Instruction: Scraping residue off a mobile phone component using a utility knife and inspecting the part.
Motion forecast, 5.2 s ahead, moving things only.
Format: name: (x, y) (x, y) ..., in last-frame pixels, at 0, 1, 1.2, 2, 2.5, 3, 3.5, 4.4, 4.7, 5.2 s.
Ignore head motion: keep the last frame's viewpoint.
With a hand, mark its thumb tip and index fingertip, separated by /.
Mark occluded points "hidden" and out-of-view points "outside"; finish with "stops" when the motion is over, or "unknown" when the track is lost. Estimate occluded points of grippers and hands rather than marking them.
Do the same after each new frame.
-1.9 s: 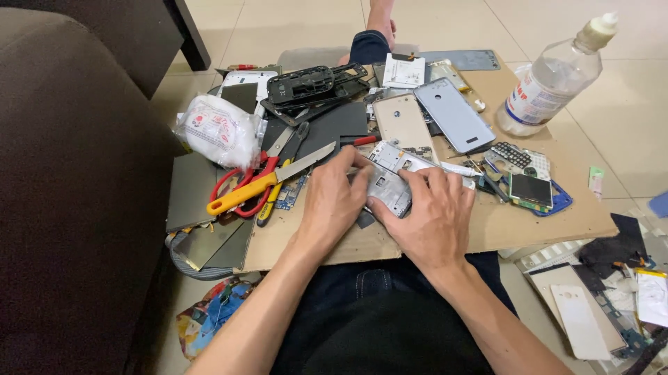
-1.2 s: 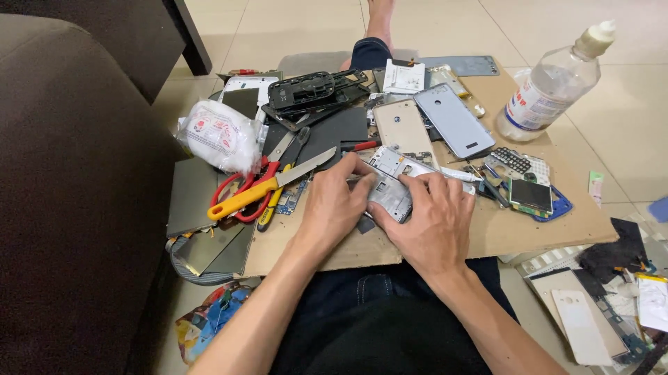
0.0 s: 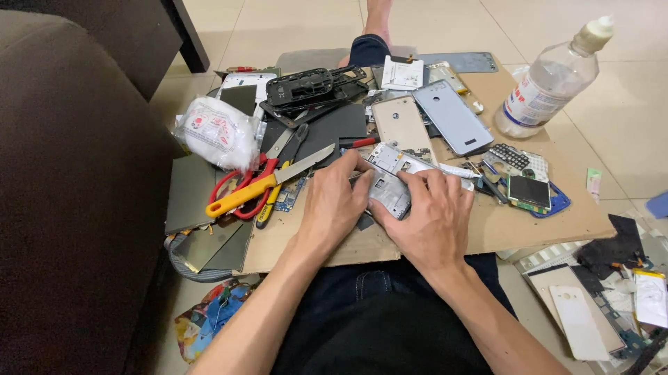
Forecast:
silver metal phone frame: (385, 191) (387, 191) (384, 190) (368, 189) (391, 160) (392, 162) (394, 162) (391, 161) stops
thin metal tweezers: (354, 176) (356, 179) (354, 175) (316, 164) (332, 169) (357, 185) stops
left hand: (369, 177)/(371, 174) (374, 183)/(374, 178) (367, 177)/(368, 173) (335, 151)/(334, 145) (354, 159)/(357, 157) (374, 187)/(373, 184) (376, 185)/(373, 183) (378, 189)/(373, 187) (376, 187)/(371, 184) (377, 188)/(375, 188)
right hand: (370, 201)/(400, 176) (370, 203)/(399, 177) (368, 201)/(399, 176) (365, 216)/(383, 174) (381, 190)/(416, 137) (381, 186)/(414, 140) (382, 188)/(419, 144) (386, 190)/(413, 138) (385, 192)/(411, 138) (387, 192)/(406, 138)

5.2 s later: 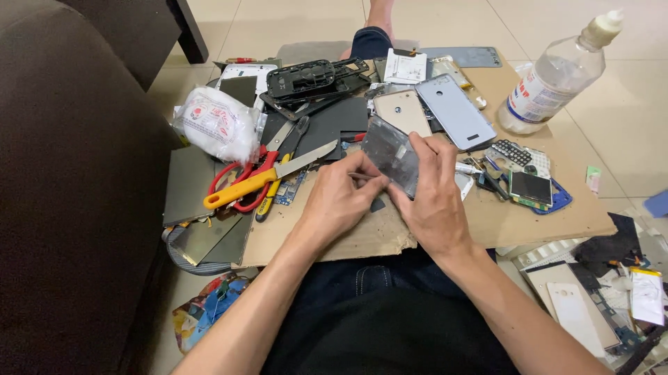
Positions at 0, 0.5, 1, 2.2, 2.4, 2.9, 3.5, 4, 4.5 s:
silver metal phone frame: (391, 154) (394, 154) (394, 156) (393, 156) (393, 157) (391, 160) (387, 173) (387, 174) (386, 168)
thin metal tweezers: (361, 176) (359, 173) (352, 170) (353, 171) (353, 171) (348, 167) (359, 175) (358, 176) (353, 168)
left hand: (381, 182)/(378, 182) (376, 178)/(374, 177) (369, 170)/(367, 170) (374, 174)/(371, 171) (374, 175)/(371, 171) (371, 170)/(368, 164) (380, 178)/(377, 176) (380, 179)/(377, 175) (376, 172)/(372, 162)
right hand: (391, 186)/(411, 131) (387, 184)/(416, 131) (385, 184)/(421, 137) (384, 184)/(420, 138) (384, 184)/(420, 139) (380, 187)/(415, 141) (367, 198)/(397, 153) (365, 199)/(398, 154) (370, 190)/(399, 147)

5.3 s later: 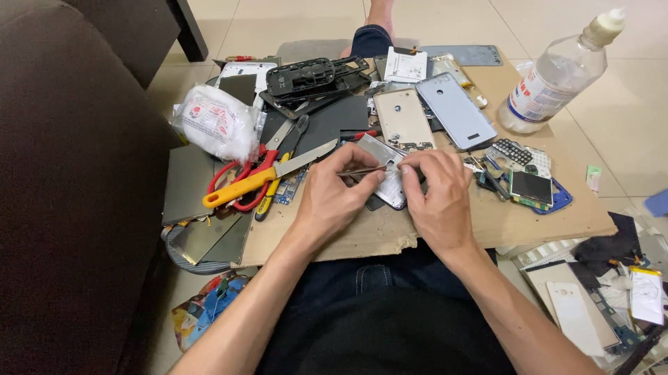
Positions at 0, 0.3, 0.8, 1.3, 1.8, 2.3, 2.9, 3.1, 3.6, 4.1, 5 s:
thin metal tweezers: (361, 171) (341, 164) (332, 160) (345, 165) (349, 167) stops
left hand: (380, 178)/(378, 167) (361, 163)/(359, 157) (352, 158)/(346, 155) (364, 168)/(357, 163) (368, 170)/(362, 167) (368, 172)/(366, 170) (370, 175)/(366, 173) (369, 175)/(365, 173) (365, 172)/(359, 170) (373, 176)/(369, 172) (372, 172)/(367, 171)
right hand: (404, 166)/(398, 170) (405, 168)/(404, 169) (437, 154)/(431, 155) (366, 195)/(397, 153) stops

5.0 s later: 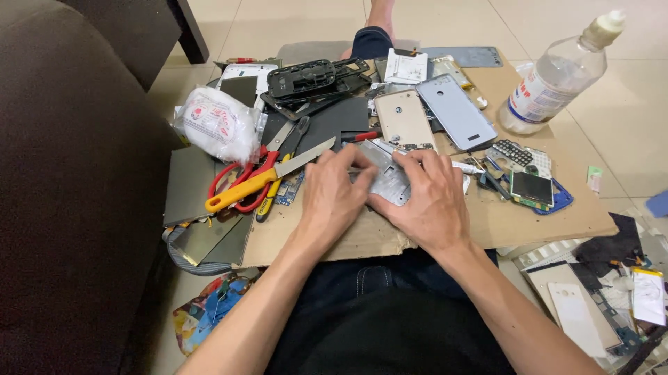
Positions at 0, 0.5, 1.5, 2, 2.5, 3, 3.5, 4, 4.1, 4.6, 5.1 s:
thin metal tweezers: (355, 170) (349, 169) (355, 167) (357, 170) (357, 171) (339, 163) (335, 163) stops
yellow-handled knife: (269, 175) (269, 175) (269, 175) (269, 175) (269, 175) (269, 175) (268, 179) (266, 185) (270, 193) (318, 199) (319, 195)
left hand: (373, 174)/(369, 172) (368, 171)/(366, 169) (368, 170)/(367, 167) (375, 175)/(374, 172) (378, 176)/(374, 174) (360, 156)/(356, 154) (361, 170)/(343, 167) (315, 161)/(310, 157) (317, 157)/(317, 153) (366, 163)/(356, 170) (365, 160)/(355, 166)
right hand: (367, 197)/(394, 158) (365, 197)/(395, 153) (366, 198)/(396, 146) (367, 202)/(395, 148) (368, 202)/(396, 148) (370, 189)/(405, 146) (376, 184)/(411, 143) (374, 189)/(409, 142) (372, 191)/(408, 142) stops

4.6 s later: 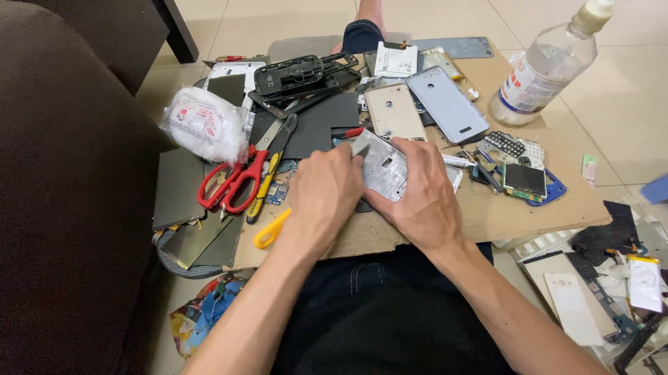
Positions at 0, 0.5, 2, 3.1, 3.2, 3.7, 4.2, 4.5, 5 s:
left hand: (355, 161)/(346, 167) (354, 157)/(345, 164) (354, 162)/(348, 173) (352, 168)/(343, 176) (358, 171)/(350, 181) (358, 172)/(350, 180) (346, 168)/(339, 173) (347, 170)/(343, 178) (348, 173)/(342, 180)

